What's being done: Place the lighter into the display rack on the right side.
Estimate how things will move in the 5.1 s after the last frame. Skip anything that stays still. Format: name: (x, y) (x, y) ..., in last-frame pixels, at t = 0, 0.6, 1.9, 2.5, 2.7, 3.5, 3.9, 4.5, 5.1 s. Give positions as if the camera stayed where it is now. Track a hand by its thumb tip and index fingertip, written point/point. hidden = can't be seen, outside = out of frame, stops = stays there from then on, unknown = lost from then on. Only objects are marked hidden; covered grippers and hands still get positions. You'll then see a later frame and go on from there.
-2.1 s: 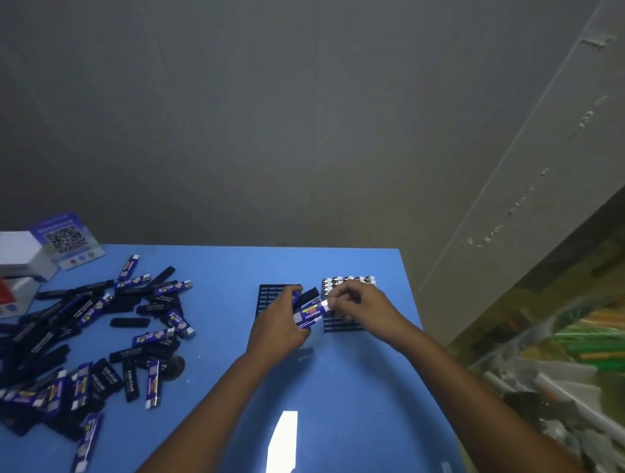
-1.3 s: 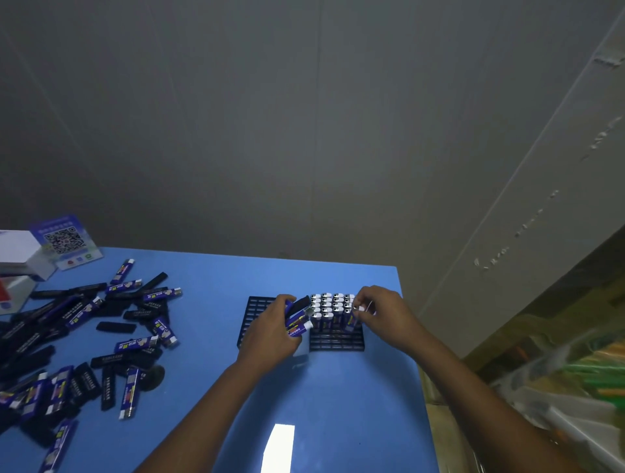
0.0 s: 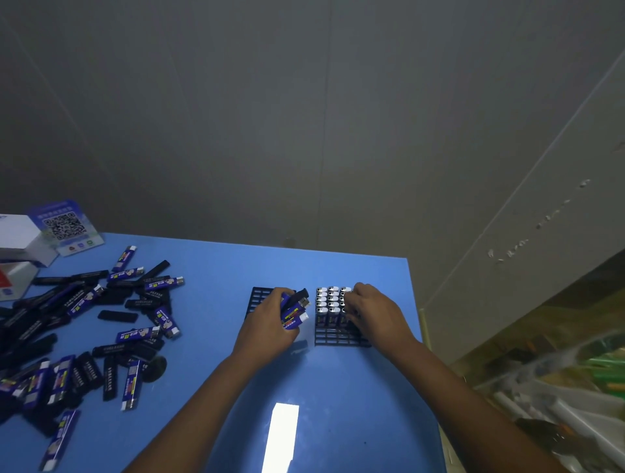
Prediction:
black lighter: (296, 298) (316, 304) (347, 309) (356, 313) (355, 312) (259, 281) stops
blue printed lighter: (295, 310) (309, 318) (311, 316) (311, 312) (303, 311) (224, 307) (212, 306) (229, 302) (309, 304)
blue printed lighter: hidden hidden (299, 306) (301, 303) (294, 304) (213, 302) (202, 301) (219, 296) (275, 314)
blue printed lighter: (297, 321) (313, 329) (307, 326) (308, 322) (301, 321) (222, 317) (209, 315) (227, 311) (280, 330)
left hand: (299, 327)/(294, 297) (314, 333)/(314, 300) (313, 328)/(311, 299) (315, 326)/(313, 299) (308, 325)/(306, 297) (227, 318)/(224, 295) (213, 315)/(211, 293) (231, 312)/(230, 287) (288, 333)/(289, 306)
right hand: (351, 314)/(356, 313) (330, 296)/(329, 295) (355, 312)/(358, 305) (359, 315)/(366, 306) (355, 314)/(359, 305) (261, 276)/(264, 273) (254, 277)/(257, 277) (249, 284)/(248, 279) (329, 297)/(327, 295)

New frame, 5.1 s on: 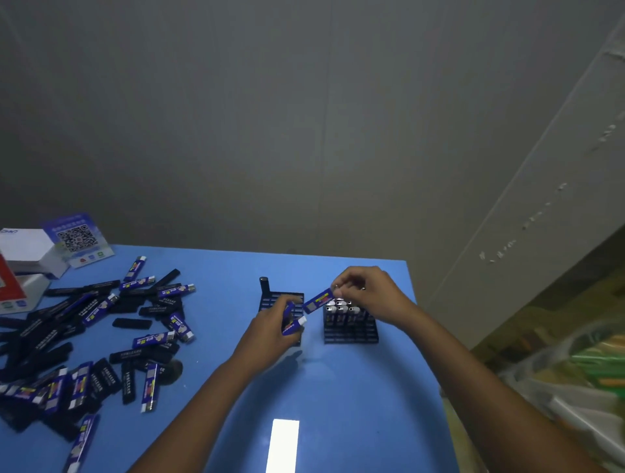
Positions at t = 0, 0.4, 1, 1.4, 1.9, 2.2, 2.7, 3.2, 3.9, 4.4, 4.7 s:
blue printed lighter: (320, 299) (368, 313) (361, 314) (362, 313) hidden hidden hidden hidden hidden hidden hidden
blue printed lighter: (288, 311) (309, 311) (307, 305) (312, 305) (322, 307) (323, 312) (338, 297) (356, 280) (379, 308) (376, 313) (375, 314)
blue printed lighter: (294, 326) (315, 328) (313, 319) (319, 320) (327, 326) (329, 327) (317, 325) stops
left hand: (301, 328)/(301, 303) (328, 332)/(322, 304) (326, 324)/(319, 295) (332, 325)/(324, 294) (339, 332)/(326, 287) (342, 331)/(327, 282) (329, 329)/(315, 284) (331, 326)/(318, 283) stops
right hand: (339, 293)/(337, 291) (376, 309)/(372, 304) (371, 314)/(373, 310) (365, 310)/(367, 308) (329, 300)/(330, 296) (325, 305)/(329, 300) (355, 296)/(347, 283) (364, 293)/(367, 275) (383, 307)/(389, 299) (381, 316)/(384, 312) (380, 314)/(383, 311)

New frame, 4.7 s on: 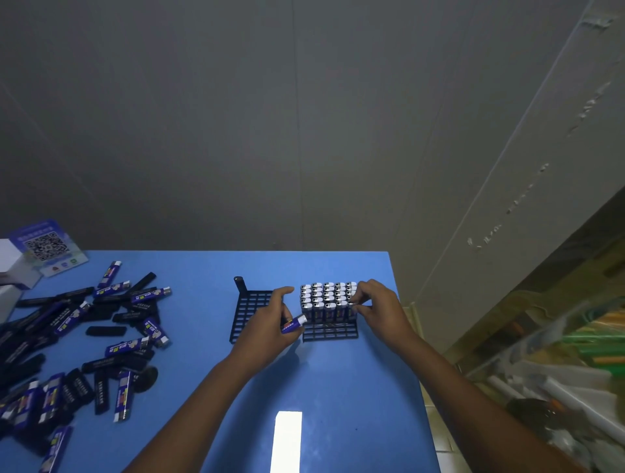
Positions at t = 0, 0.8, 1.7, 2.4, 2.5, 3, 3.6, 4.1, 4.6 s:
blue printed lighter: (294, 324) (299, 324) (311, 308) (308, 316) (307, 316) (305, 317) hidden hidden hidden
black lighter: hidden hidden hidden (262, 327) (260, 326) (263, 324) (283, 326) (292, 324) (317, 319)
left hand: (304, 327)/(294, 286) (308, 328)/(298, 286) (296, 331)/(283, 291) (284, 332)/(269, 293) (283, 331)/(267, 293) (288, 331)/(269, 290) (308, 336)/(291, 289) (309, 339)/(291, 294) (287, 328)/(264, 281)
right hand: (358, 309)/(359, 306) (348, 304)/(346, 303) (327, 303)/(325, 297) (316, 313)/(315, 312) (316, 312)/(315, 313) (308, 311)/(308, 312) (292, 323)/(293, 312) (301, 319)/(302, 307) (326, 316)/(321, 312)

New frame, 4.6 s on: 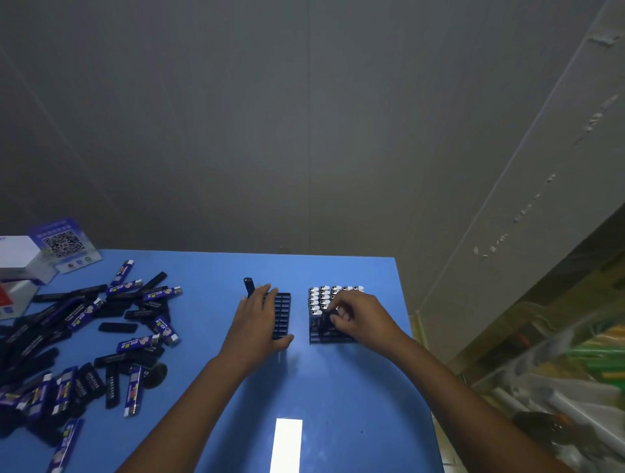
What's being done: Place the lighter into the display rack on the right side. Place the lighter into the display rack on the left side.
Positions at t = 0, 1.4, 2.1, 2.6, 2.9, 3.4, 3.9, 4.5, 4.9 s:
black lighter: (325, 321) (290, 300) (272, 283) (261, 283) (260, 284) (255, 283) stops
left hand: (296, 329)/(274, 282) (260, 324)/(244, 286) (231, 306)/(216, 264) (229, 307)/(215, 266) (230, 308)/(216, 268) (226, 309)/(212, 271) (194, 316)/(173, 271) (117, 413)/(85, 359) (58, 409)/(26, 355)
right hand: (335, 318)/(330, 314) (289, 319)/(282, 284) (279, 287)/(263, 283) (272, 285)/(254, 276) (270, 282)/(255, 267) (261, 281)/(249, 271) (222, 311)/(241, 264) (150, 393)/(179, 325) (96, 384)/(124, 320)

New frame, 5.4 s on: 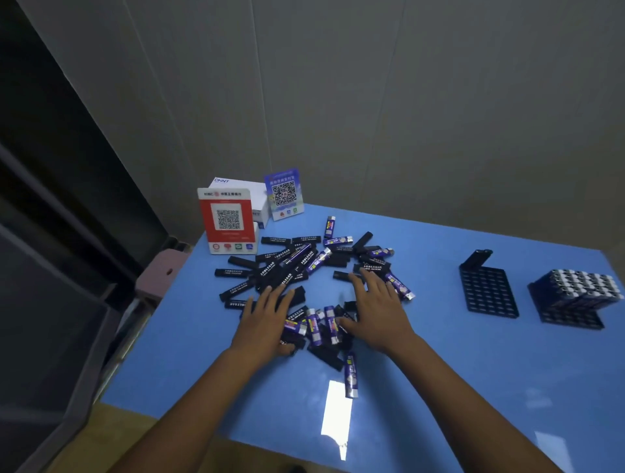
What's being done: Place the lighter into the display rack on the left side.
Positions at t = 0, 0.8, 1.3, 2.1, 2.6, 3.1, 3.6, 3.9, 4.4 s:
black lighter: hidden hidden hidden hidden hidden (316, 271) (354, 271) (422, 279) (485, 295)
bunch of blue and black lighters: (293, 330) (293, 321) (305, 317) (317, 300) (309, 286) (316, 288) (354, 292) (424, 301) (485, 314)
left hand: (297, 343)/(289, 284) (299, 340)/(294, 285) (304, 336)/(301, 288) (312, 314)/(306, 282) (308, 302)/(301, 268) (320, 305)/(318, 264) (359, 309)/(356, 261) (424, 323)/(423, 263) (481, 334)/(485, 275)
right hand: (337, 313)/(351, 270) (332, 301)/(348, 262) (339, 298)/(351, 263) (361, 290)/(363, 259) (364, 289)/(369, 262) (385, 304)/(392, 276) (416, 305)/(423, 274) (481, 303)/(488, 272) (526, 301)/(525, 288)

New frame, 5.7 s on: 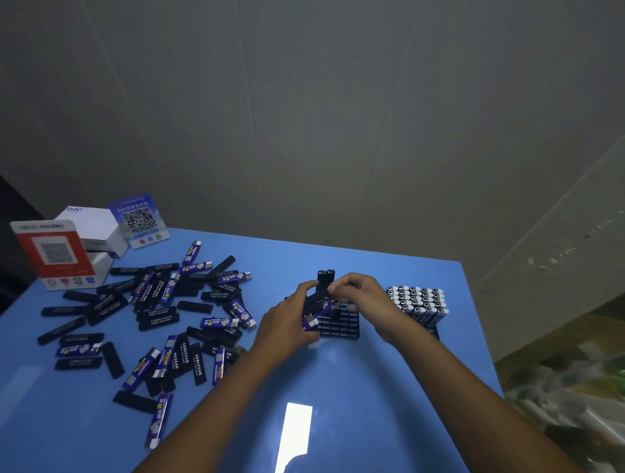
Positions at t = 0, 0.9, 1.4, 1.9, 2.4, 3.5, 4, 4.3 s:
black lighter: (317, 296) (341, 265) (346, 262) (354, 274) (348, 276) (339, 276) (341, 272) (341, 272)
bunch of blue and black lighters: (314, 314) (319, 303) (311, 298) (310, 298) (307, 296) (304, 292) (317, 293) (314, 292)
left hand: (318, 331)/(318, 281) (320, 321)/(320, 290) (311, 313)/(309, 272) (310, 310)/(307, 269) (306, 309)/(303, 269) (304, 304)/(302, 266) (317, 309)/(317, 267) (316, 308)/(315, 270)
right hand: (329, 287)/(330, 290) (357, 270)/(356, 269) (351, 282)/(355, 249) (355, 275)/(354, 259) (353, 276)/(351, 269) (339, 280)/(344, 273) (329, 296)/(328, 288) (342, 294)/(336, 282)

